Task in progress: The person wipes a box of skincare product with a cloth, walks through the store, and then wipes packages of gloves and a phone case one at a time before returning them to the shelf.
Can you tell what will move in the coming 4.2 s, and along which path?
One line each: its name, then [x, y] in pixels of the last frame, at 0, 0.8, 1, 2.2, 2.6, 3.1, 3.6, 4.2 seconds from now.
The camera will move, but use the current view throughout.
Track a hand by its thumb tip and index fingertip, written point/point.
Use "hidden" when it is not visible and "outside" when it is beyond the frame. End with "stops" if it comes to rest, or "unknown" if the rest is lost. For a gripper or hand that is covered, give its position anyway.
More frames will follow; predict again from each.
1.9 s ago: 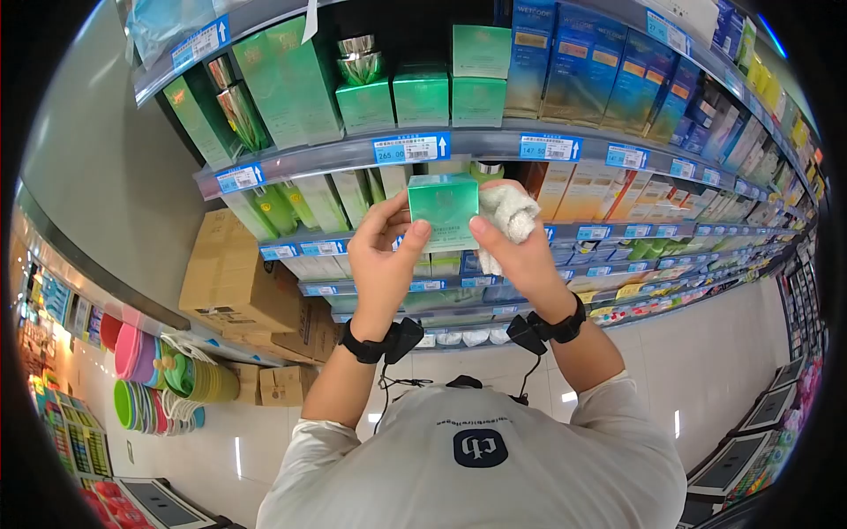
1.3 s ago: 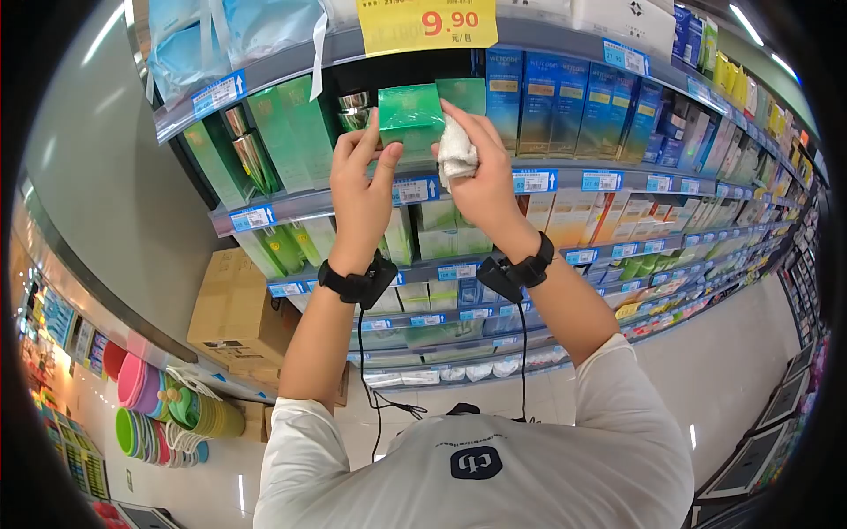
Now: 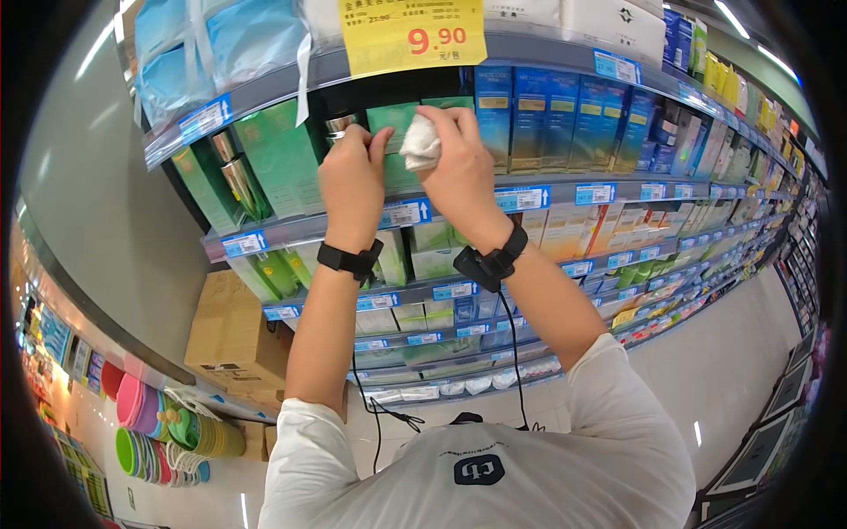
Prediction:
white wiping cloth: [421, 143] [498, 301] [532, 355] [589, 512] outside outside outside outside
left hand: [391, 130]/[368, 146] [417, 213]/[400, 229] [440, 372]/[427, 379] [483, 435]/[477, 440] [530, 417]/[525, 422] [628, 398]/[624, 399] [639, 446]/[634, 444] [622, 462]/[618, 458]
right hand: [423, 153]/[426, 111] [486, 302]/[497, 279] [522, 357]/[533, 351] [594, 507]/[595, 512] outside outside [500, 528]/outside outside

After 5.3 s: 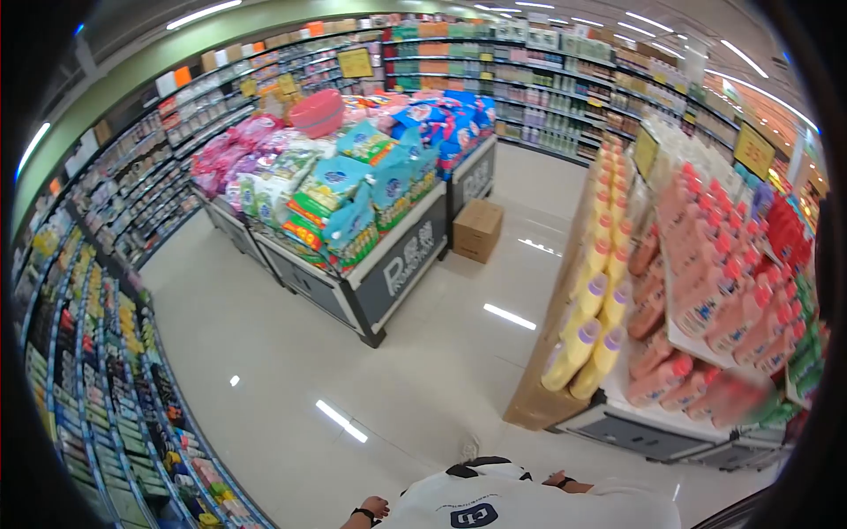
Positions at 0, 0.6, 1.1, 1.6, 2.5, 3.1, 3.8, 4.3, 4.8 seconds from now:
white wiping cloth: hidden [472, 367] [395, 339] [324, 308] [249, 268] [236, 248] [210, 231] [198, 218] [188, 208]
left hand: [387, 501]/[389, 505] [368, 473]/[367, 475] [295, 430]/[298, 431] [262, 392]/[266, 396] [190, 331]/[193, 333] [183, 300]/[183, 302] [165, 277]/[166, 278] [166, 258]/[168, 261] [163, 247]/[164, 250]
right hand: [546, 488]/[548, 478] [472, 367]/[473, 361] [388, 343]/[400, 339] [343, 315]/[350, 314] [244, 270]/[251, 270] [232, 249]/[237, 249] [207, 232]/[212, 232] [203, 224]/[208, 224] [186, 209]/[190, 209]

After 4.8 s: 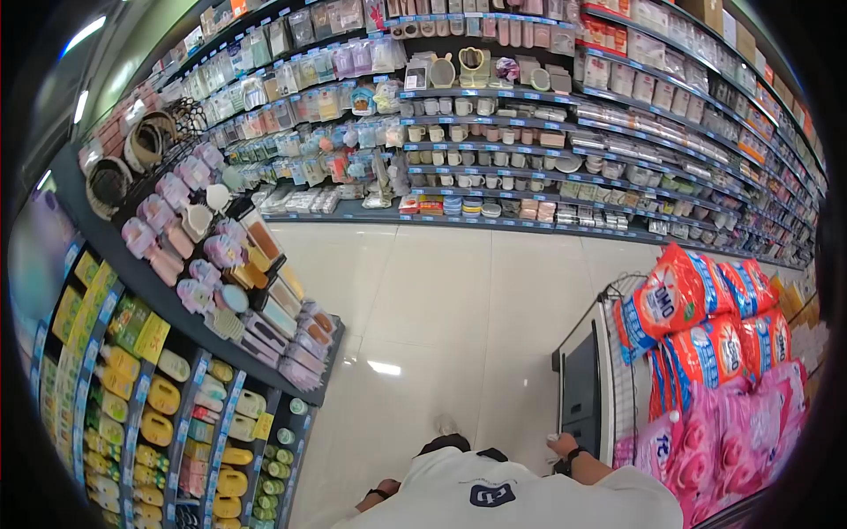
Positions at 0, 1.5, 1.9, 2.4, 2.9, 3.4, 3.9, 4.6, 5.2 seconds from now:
white wiping cloth: [552, 439] [473, 225] [464, 209] [444, 180] [398, 151] [392, 73] [390, 64] [385, 69] [366, 73]
pale blue package of white nitrile gloves: [388, 54] [388, 54] [388, 54] [388, 54] [388, 54] [388, 54] [384, 56] [378, 65] [372, 90]
left hand: [403, 483]/[398, 487] [379, 272]/[382, 276] [366, 230]/[368, 233] [361, 207]/[362, 211] [339, 197]/[339, 199] [353, 86]/[354, 86] [375, 58]/[373, 56] [373, 68]/[375, 67] [368, 91]/[367, 88]
right hand: [545, 442]/[554, 440] [467, 224]/[476, 228] [458, 207]/[466, 210] [437, 178]/[443, 181] [397, 150]/[401, 150] [390, 73]/[392, 70] [385, 59]/[390, 58] [381, 65]/[385, 64] [367, 77]/[364, 73]

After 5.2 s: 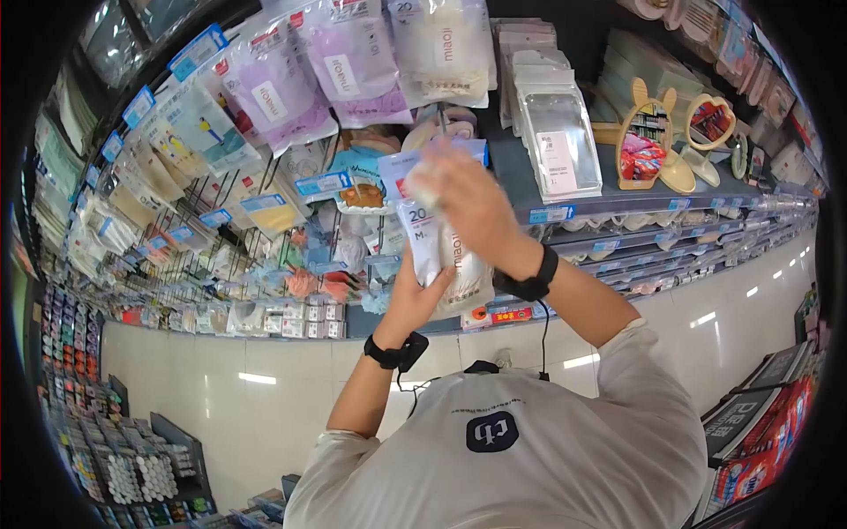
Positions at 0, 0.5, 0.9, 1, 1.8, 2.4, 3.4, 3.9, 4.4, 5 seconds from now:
white wiping cloth: [425, 184] [444, 212] [432, 249] [439, 283] [436, 283] [429, 329] [464, 289] [486, 289] [484, 293] [518, 234]
pale blue package of white nitrile gloves: [443, 227] [426, 239] [409, 231] [406, 229] [375, 248] [409, 254] [450, 248] [485, 247] [486, 247] [477, 254]
left hand: [451, 267]/[427, 234] [442, 281]/[421, 251] [435, 274]/[409, 242] [429, 272]/[401, 242] [377, 271]/[388, 251] [418, 306]/[409, 269] [473, 309]/[447, 266] [484, 321]/[463, 273] [489, 318]/[469, 273] [483, 315]/[457, 271]
right hand: [440, 212]/[419, 192] [469, 221]/[447, 199] [473, 267]/[442, 253] [471, 281]/[437, 272] [449, 298]/[431, 288] [449, 327]/[420, 318] [489, 297]/[465, 288] [497, 299]/[484, 293] [505, 296]/[487, 287] [526, 258]/[516, 234]

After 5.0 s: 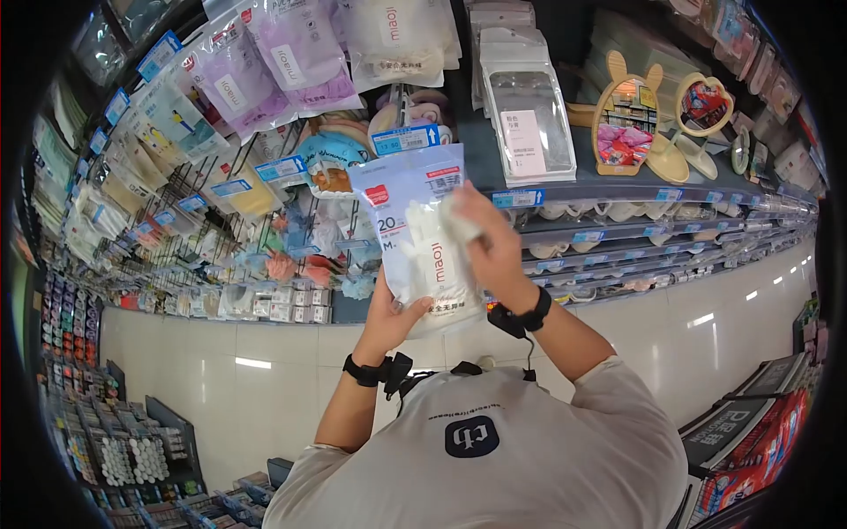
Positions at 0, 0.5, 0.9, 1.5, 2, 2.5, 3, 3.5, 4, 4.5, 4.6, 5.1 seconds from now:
white wiping cloth: [461, 217] [411, 246] [377, 237] [322, 222] [336, 231] [377, 194] [326, 274] [348, 241] [347, 259] [332, 273] [356, 239] [371, 220]
pale blue package of white nitrile gloves: [423, 238] [363, 193] [371, 202] [370, 223] [368, 226] [352, 231] [333, 211] [311, 221] [298, 220] [298, 213] [290, 212] [313, 207]
left hand: [428, 303]/[403, 255] [411, 280]/[380, 237] [352, 270]/[309, 218] [363, 280]/[343, 246] [368, 287]/[355, 251] [362, 285]/[347, 250] [358, 281]/[334, 237] [290, 259]/[301, 232] [279, 252]/[308, 225] [279, 252]/[306, 227] [273, 251]/[299, 223] [288, 248]/[308, 230]
right hand: [473, 243]/[455, 217] [411, 273]/[399, 233] [388, 221]/[395, 186] [344, 240]/[323, 214] [360, 235]/[336, 209] [386, 220]/[364, 193] [355, 269]/[320, 261] [357, 263]/[336, 249] [356, 283]/[331, 276] [349, 286]/[319, 281] [363, 263]/[335, 249] [369, 225]/[355, 197]

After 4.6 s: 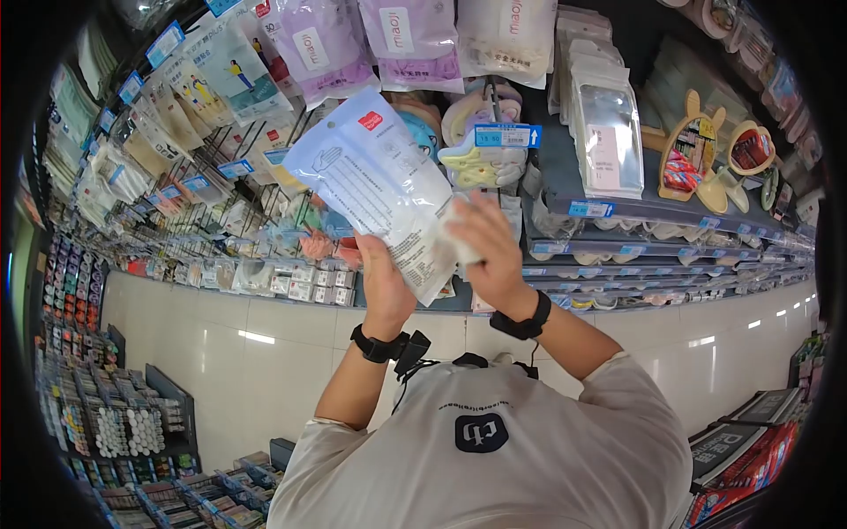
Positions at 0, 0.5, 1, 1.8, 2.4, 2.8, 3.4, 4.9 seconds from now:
white wiping cloth: [462, 233] [481, 215] [470, 222] [460, 234] [509, 189] [544, 156] [607, 84] [589, 26]
pale blue package of white nitrile gloves: [381, 193] [403, 191] [380, 187] [389, 166] [490, 147] [469, 122] [531, 58] [520, 17]
left hand: [360, 234]/[386, 206] [374, 232]/[391, 214] [368, 236]/[368, 218] [386, 223]/[368, 204] [427, 219]/[410, 155] [442, 166]/[436, 136] outside outside
right hand: [463, 259]/[441, 241] [475, 219]/[466, 188] [485, 241]/[462, 214] [470, 257]/[449, 231] [469, 206]/[494, 164] [504, 152]/[520, 125] [571, 72]/[575, 56] [559, 22]/[570, 21]

